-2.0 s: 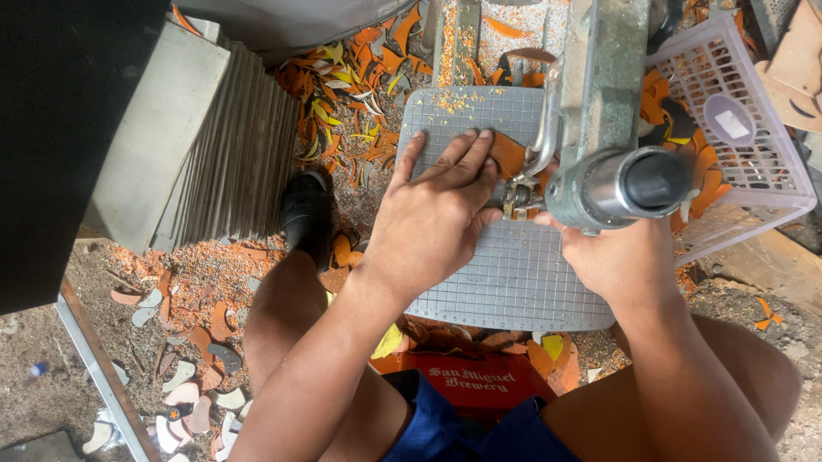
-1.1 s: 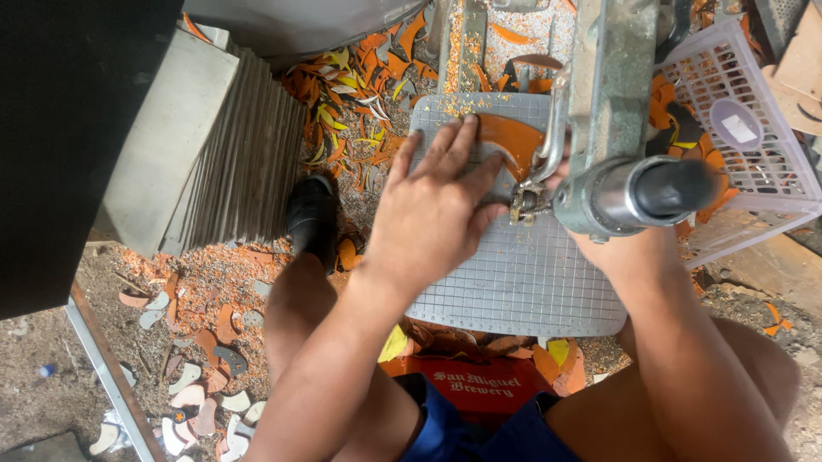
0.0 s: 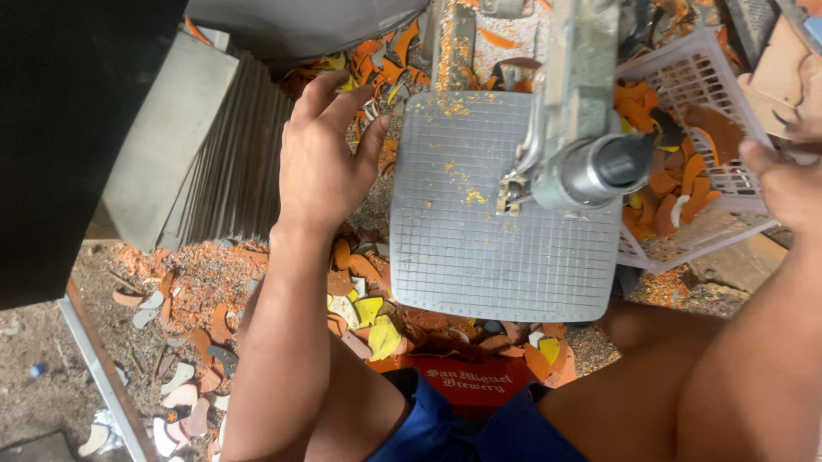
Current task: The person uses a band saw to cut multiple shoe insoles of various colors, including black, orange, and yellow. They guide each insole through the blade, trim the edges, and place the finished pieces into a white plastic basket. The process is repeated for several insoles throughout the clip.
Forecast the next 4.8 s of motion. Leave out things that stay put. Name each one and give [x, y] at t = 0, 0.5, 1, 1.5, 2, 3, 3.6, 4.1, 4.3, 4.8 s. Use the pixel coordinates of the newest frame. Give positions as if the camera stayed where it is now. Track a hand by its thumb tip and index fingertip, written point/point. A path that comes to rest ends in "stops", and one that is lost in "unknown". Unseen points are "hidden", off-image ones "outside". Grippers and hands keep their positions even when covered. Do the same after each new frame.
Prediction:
orange insole piece: hidden hidden hidden hidden [536, 251] [554, 251] [521, 248] [518, 245] stops
left hand: [381, 120]/[365, 91] [356, 184]/[343, 165] [348, 195]/[336, 173] [368, 197]/[356, 179] [459, 242]/[456, 224] [469, 264]/[465, 244] [498, 288]/[495, 251] stops
right hand: [741, 133]/[749, 122] [473, 291]/[477, 264] [437, 320]/[432, 299] [601, 278]/[601, 270] [562, 289]/[542, 270] [577, 278]/[590, 241] [548, 273]/[538, 245] [545, 267]/[538, 245] stops

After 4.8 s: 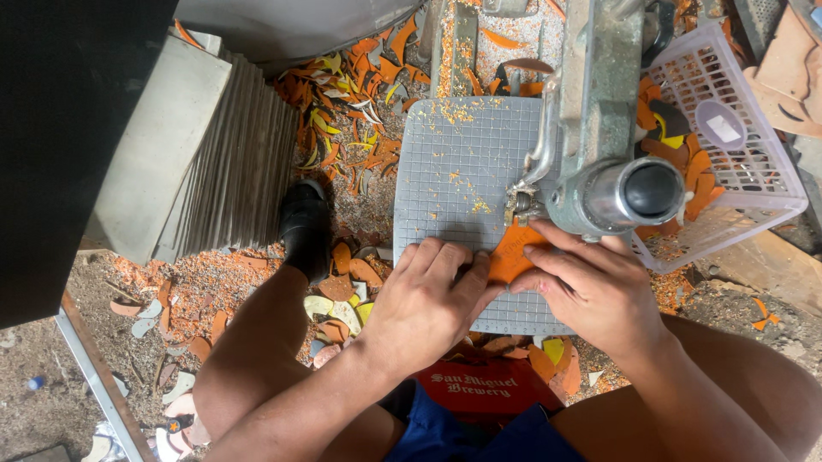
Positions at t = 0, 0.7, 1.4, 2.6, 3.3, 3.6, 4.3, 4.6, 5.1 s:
orange insole piece: [515, 250] [519, 240] [520, 240] [522, 229] [521, 230] [522, 228] [522, 224] [522, 219] [518, 195]
left hand: [497, 297]/[484, 265] [507, 281]/[493, 264] [518, 274]/[504, 257] [525, 253]/[506, 242] [494, 308]/[502, 182] [495, 304]/[497, 183] [521, 296]/[498, 177] [525, 288]/[491, 177] [531, 284]/[489, 175]
right hand: [541, 272]/[537, 256] [535, 258]/[536, 242] [541, 253]/[540, 227] [548, 214]/[550, 203] [501, 269]/[547, 264] [504, 267]/[547, 258] [512, 257]/[548, 235] [521, 255]/[545, 199] [521, 249]/[543, 202]

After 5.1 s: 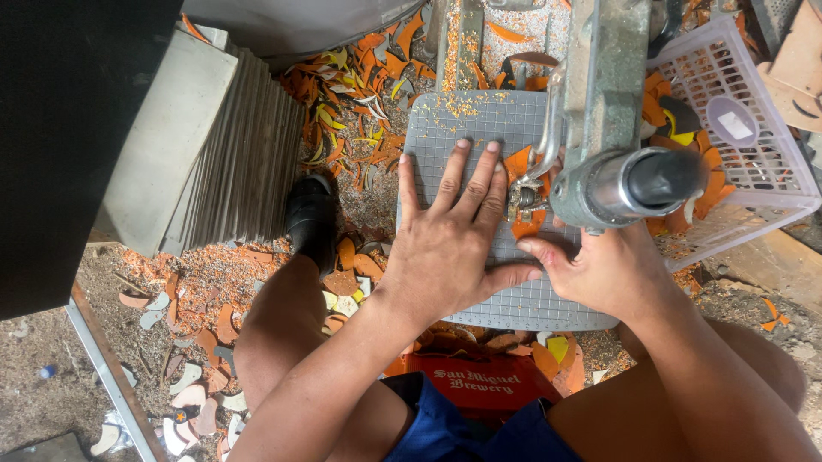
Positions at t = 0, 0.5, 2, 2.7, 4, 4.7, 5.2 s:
orange insole piece: [525, 190] [519, 173] [509, 161] [505, 154] [631, 85] [702, 120] [793, 89]
left hand: [538, 279]/[496, 169] [548, 272]/[490, 166] [554, 264]/[482, 169] [556, 262]/[479, 162] [472, 136]/[481, 97] [444, 144]/[444, 119] [434, 139]/[432, 121]
right hand: [527, 244]/[550, 197] [538, 239]/[546, 189] [558, 209]/[548, 191] [556, 186]/[532, 133] [642, 88]/[669, 36] [724, 134]/[704, 102] [791, 139]/outside

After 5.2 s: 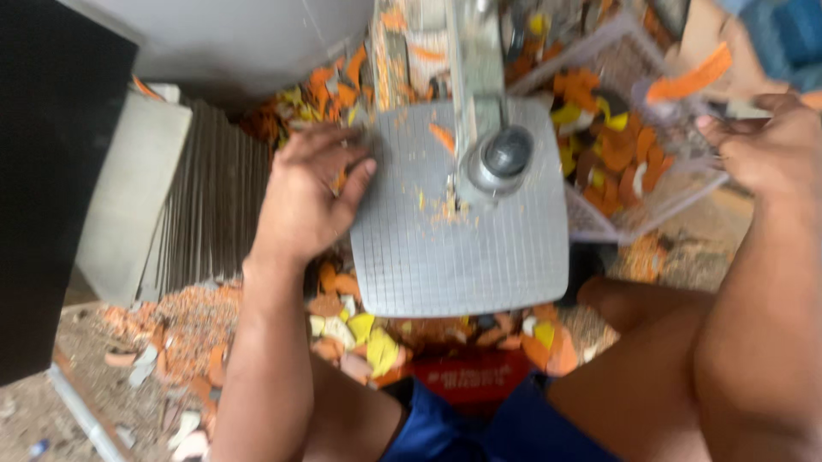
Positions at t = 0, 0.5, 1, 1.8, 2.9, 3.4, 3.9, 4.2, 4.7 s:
orange insole piece: hidden hidden hidden hidden [494, 277] [463, 256] [466, 250] stops
left hand: [371, 167]/[367, 151] [373, 200]/[369, 169] [377, 219]/[374, 182] [381, 221]/[373, 179] [405, 247]/[404, 228] [449, 285]/[436, 249] [442, 274]/[438, 242] stops
right hand: [698, 121]/[738, 108] [521, 297]/[529, 293] [475, 313]/[487, 300] [453, 325]/[471, 303] [535, 300]/[523, 292] [500, 306]/[483, 261] [507, 287]/[488, 253] [503, 292]/[490, 255] [505, 291]/[494, 258]

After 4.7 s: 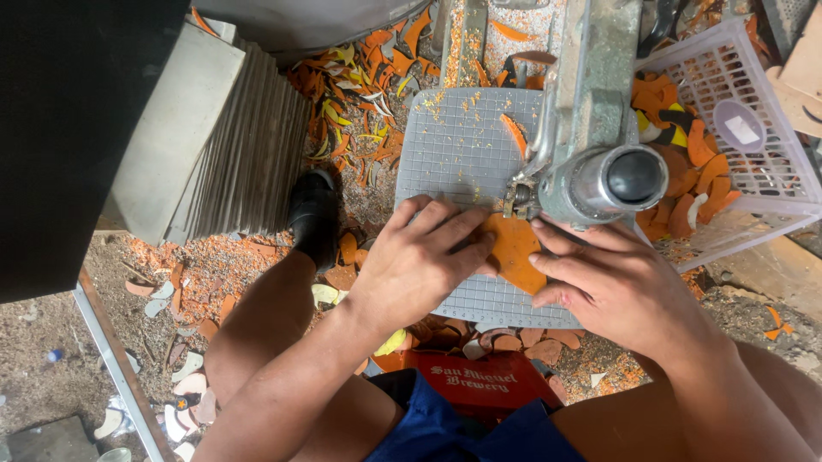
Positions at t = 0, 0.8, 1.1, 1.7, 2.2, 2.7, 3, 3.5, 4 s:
orange insole piece: [515, 250] [516, 247] [515, 244] [513, 239] [509, 233] [506, 228] [504, 223] [506, 215] [503, 198]
left hand: [486, 273]/[486, 237] [485, 267]/[482, 234] [485, 262]/[483, 230] [487, 255]/[483, 220] [484, 242]/[480, 209] [481, 229]/[485, 195] [484, 222]/[488, 188] [485, 218]/[493, 185] [481, 202]/[487, 155]
right hand: [545, 301]/[541, 264] [552, 291]/[542, 263] [555, 284]/[542, 257] [552, 276]/[540, 252] [533, 275]/[535, 249] [520, 269]/[532, 242] [519, 267]/[531, 240] [511, 264]/[534, 242] [507, 252]/[537, 235]

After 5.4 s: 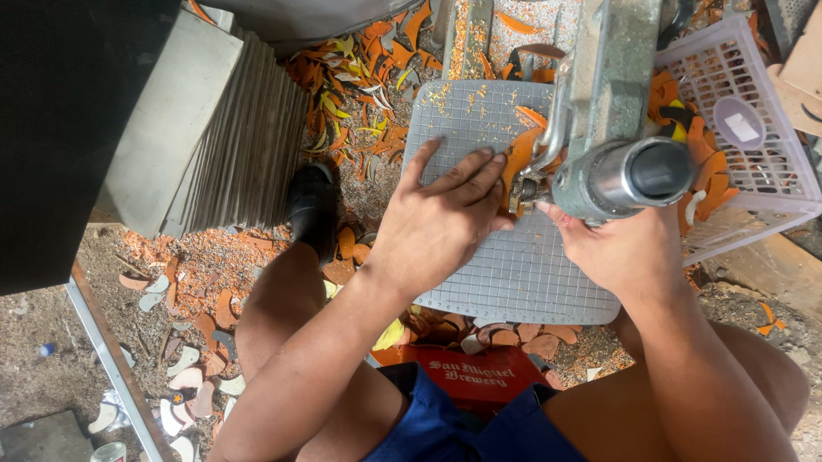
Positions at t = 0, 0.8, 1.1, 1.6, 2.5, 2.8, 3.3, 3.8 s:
orange insole piece: [519, 160] [523, 155] [528, 145] [522, 107] hidden hidden hidden hidden
orange insole piece: hidden hidden hidden hidden hidden hidden [467, 322] [521, 336]
left hand: [508, 230]/[490, 199] [505, 222]/[493, 191] [505, 208]/[497, 179] [483, 113]/[500, 66] [410, 146]/[405, 130] [397, 166]/[393, 150] [390, 180]/[384, 164] [436, 194]/[430, 181]
right hand: [553, 207]/[563, 193] [549, 204]/[576, 177] [553, 194]/[575, 178] [583, 157]/[598, 129] [745, 214]/[775, 207] [485, 282]/[496, 271] [477, 324]/[478, 305] [547, 362]/[556, 343]

